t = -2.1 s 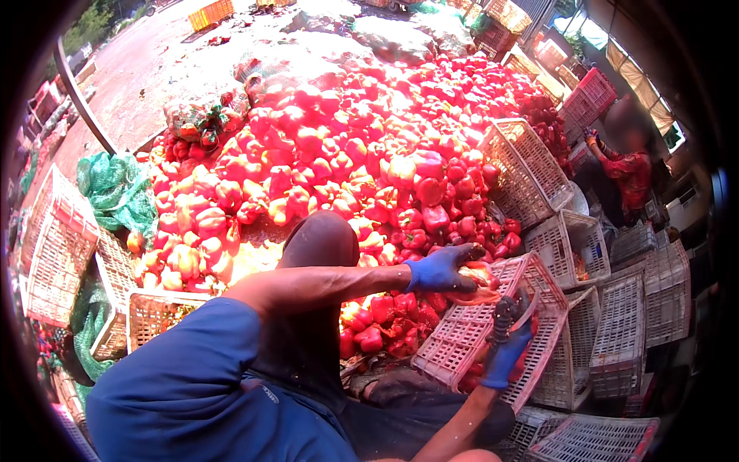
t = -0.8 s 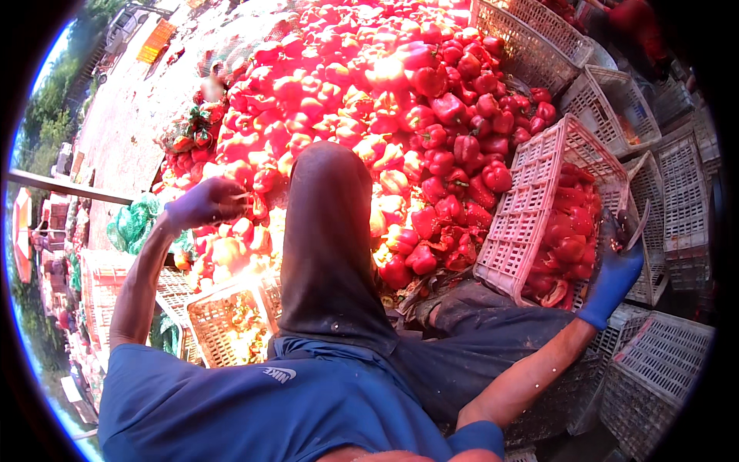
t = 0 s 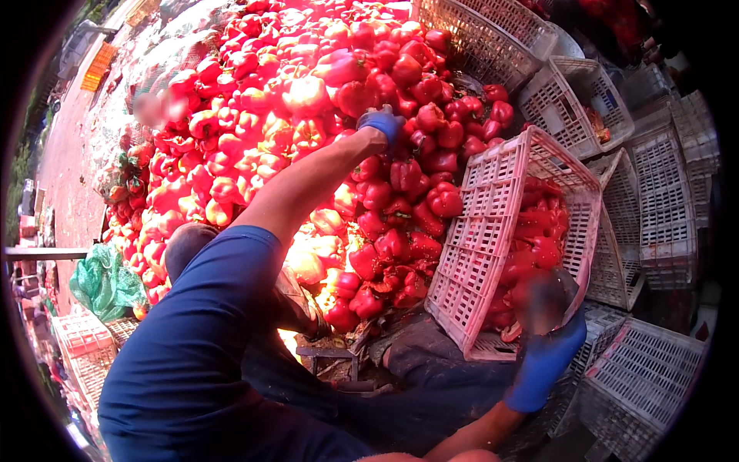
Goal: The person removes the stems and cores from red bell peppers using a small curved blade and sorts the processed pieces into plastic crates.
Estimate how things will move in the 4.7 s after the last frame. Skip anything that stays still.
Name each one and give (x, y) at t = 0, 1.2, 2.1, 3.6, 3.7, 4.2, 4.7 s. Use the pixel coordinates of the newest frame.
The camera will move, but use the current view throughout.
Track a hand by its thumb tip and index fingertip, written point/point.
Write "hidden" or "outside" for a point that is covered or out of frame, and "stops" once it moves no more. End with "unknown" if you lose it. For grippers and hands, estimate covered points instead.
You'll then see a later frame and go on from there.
small curved knife with wooden handle: (572, 306) (481, 291) hidden (484, 280) (470, 277) (594, 284) (515, 279)
long red bell pepper: hidden (406, 291) (403, 219) (420, 236) (412, 238) (395, 226) (424, 275)
left hand: (393, 146)/(398, 117) (423, 268)/(440, 200) (411, 272)/(396, 170) (372, 223)/(399, 207) (392, 235)/(401, 217) (379, 231)/(384, 190) (398, 304)/(419, 202)
right hand: (533, 293)/(558, 272) (416, 299)/(440, 248) (325, 176)/(350, 127) (423, 270)/(437, 244) (410, 274)/(425, 254) (557, 267)/(599, 259) (459, 263)/(476, 236)

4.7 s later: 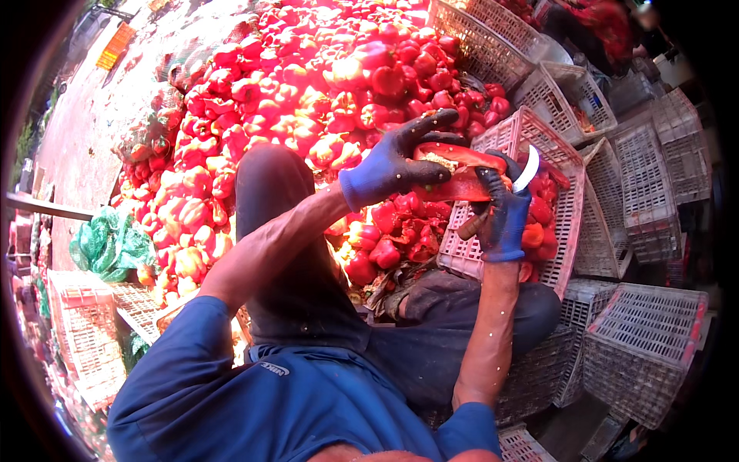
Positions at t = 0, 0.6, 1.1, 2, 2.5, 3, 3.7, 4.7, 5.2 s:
small curved knife with wooden handle: (520, 182) (517, 179) (515, 176) (525, 187) (537, 189) (515, 181) (543, 196) hidden hidden
long red bell pepper: (457, 172) (437, 164) (460, 171) (466, 179) (483, 169) (469, 180) hidden hidden hidden
pepper core with green stem: hidden hidden hidden hidden (397, 171) (407, 161) (421, 146) (442, 159) (440, 166)
left hand: (448, 173)/(454, 117) (435, 166)/(427, 150) (426, 167)/(430, 113) (441, 175)/(436, 156) (422, 162)/(423, 154) (430, 196)/(433, 182) (419, 146)/(429, 117) (413, 134)/(448, 135) (443, 157)/(445, 158)
right hand: (479, 169)/(488, 155) (446, 173)/(460, 147) (484, 167)/(496, 149) (489, 172)/(502, 156) (511, 171)/(531, 157) (487, 172)/(501, 154) (505, 178)/(528, 160) (427, 175)/(449, 161) (436, 179)/(450, 163)

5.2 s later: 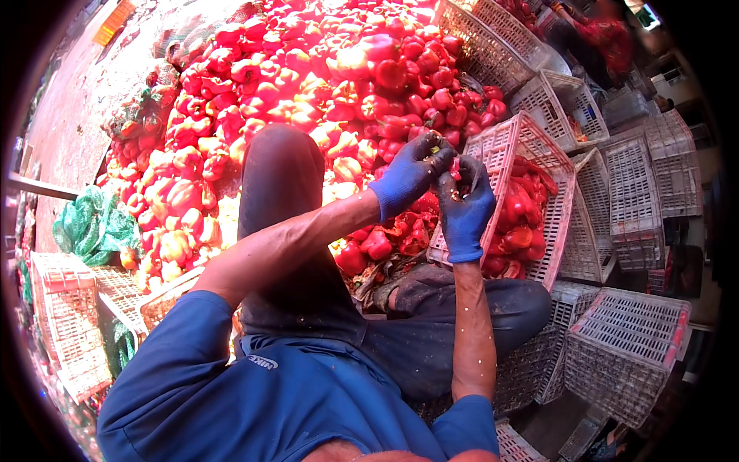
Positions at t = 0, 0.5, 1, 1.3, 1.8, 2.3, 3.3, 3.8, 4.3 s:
small curved knife with wooden handle: hidden (477, 180) (503, 177) (585, 205) (575, 207) (549, 213) (480, 171) (494, 173) (490, 182)
pepper core with green stem: (448, 163) (435, 165) (438, 181) (264, 182) hidden hidden hidden hidden hidden
red bell pepper: hidden hidden hidden hidden hidden hidden (462, 135) (467, 138) (447, 159)
left hand: (453, 154)/(453, 156) (440, 137)/(444, 131) (443, 159)/(440, 147) (271, 151)/(272, 148) (236, 181)/(234, 172) (371, 78)/(351, 52) (458, 179)/(471, 98) (471, 148)/(470, 111) (448, 168)/(455, 145)
right hand: (443, 174)/(458, 161) (449, 171)/(451, 157) (484, 165)/(480, 159) (563, 191)/(569, 188) (553, 197)/(558, 191) (527, 201)/(536, 193) (452, 169)/(489, 140) (460, 164)/(493, 137) (447, 178)/(477, 149)

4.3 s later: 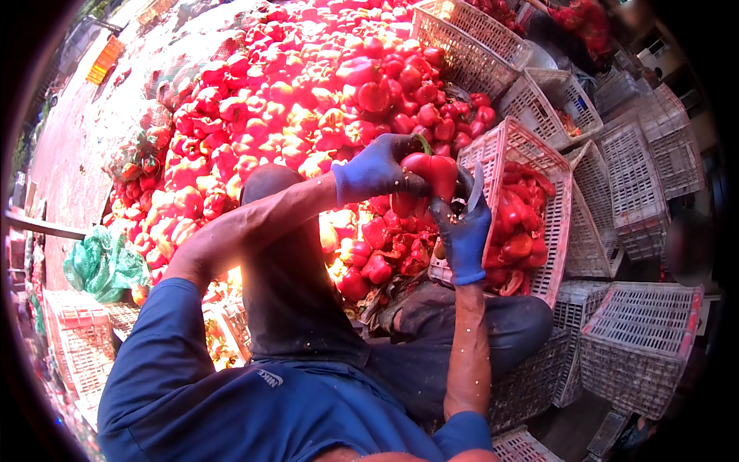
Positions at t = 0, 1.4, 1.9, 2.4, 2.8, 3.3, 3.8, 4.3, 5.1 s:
small curved knife with wooden handle: (473, 199) hidden (585, 225) (579, 233) (566, 220) (539, 210) (465, 189) (485, 209) (472, 211)
red bell pepper: (426, 181) (425, 168) (550, 173) hidden hidden hidden hidden hidden hidden
pepper core with stem: hidden (392, 108) (345, 80) hidden hidden hidden hidden hidden hidden
red bell pepper with thick green stem: hidden hidden hidden hidden hidden hidden (389, 103) (458, 172) (429, 162)
left hand: (427, 192)/(433, 166) (400, 96)/(403, 88) (335, 64)/(331, 50) (185, 345)/(192, 333) (261, 231)/(257, 218) (287, 211)/(279, 199) (374, 87)/(404, 89) (453, 182)/(465, 130) (430, 187)/(449, 112)
right hand: (429, 200)/(457, 166) (451, 194)/(470, 179) (565, 200)/(581, 191) (561, 213)/(553, 193) (552, 211)/(543, 189) (518, 192)/(516, 179) (453, 185)/(459, 154) (452, 195)/(478, 174) (434, 206)/(473, 166)

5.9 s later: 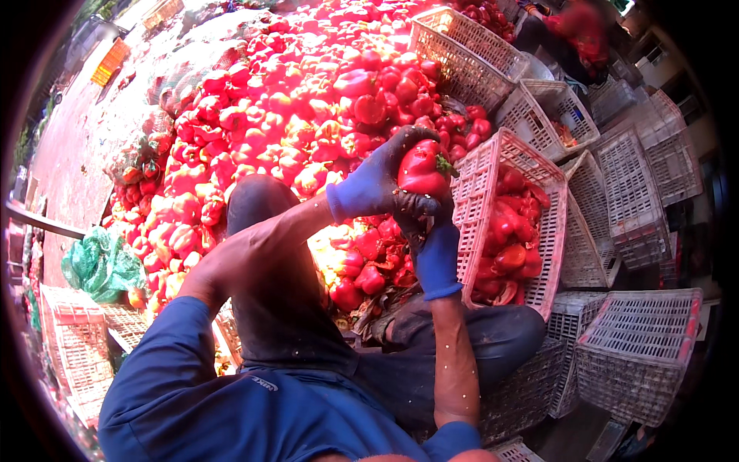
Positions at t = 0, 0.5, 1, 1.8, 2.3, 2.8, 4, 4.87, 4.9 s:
red bell pepper with thick green stem: (424, 173) (406, 173) (423, 202) (412, 224) (419, 213) (407, 218) (419, 217) (394, 234) (396, 233)
left hand: (434, 202)/(431, 129) (409, 167)/(423, 137) (410, 217)/(433, 180) (391, 209)/(413, 204) (412, 236)/(424, 181) (411, 175)/(417, 176) (407, 228)/(417, 203) (376, 221)/(391, 214) (379, 220)/(391, 209)
right hand: (394, 216)/(444, 186) (416, 200)/(453, 164) (428, 232)/(442, 189) (417, 264)/(422, 231) (403, 233)/(412, 202) (394, 242)/(405, 209) (404, 237)/(420, 212) (395, 265)/(397, 216) (396, 262)/(400, 215)

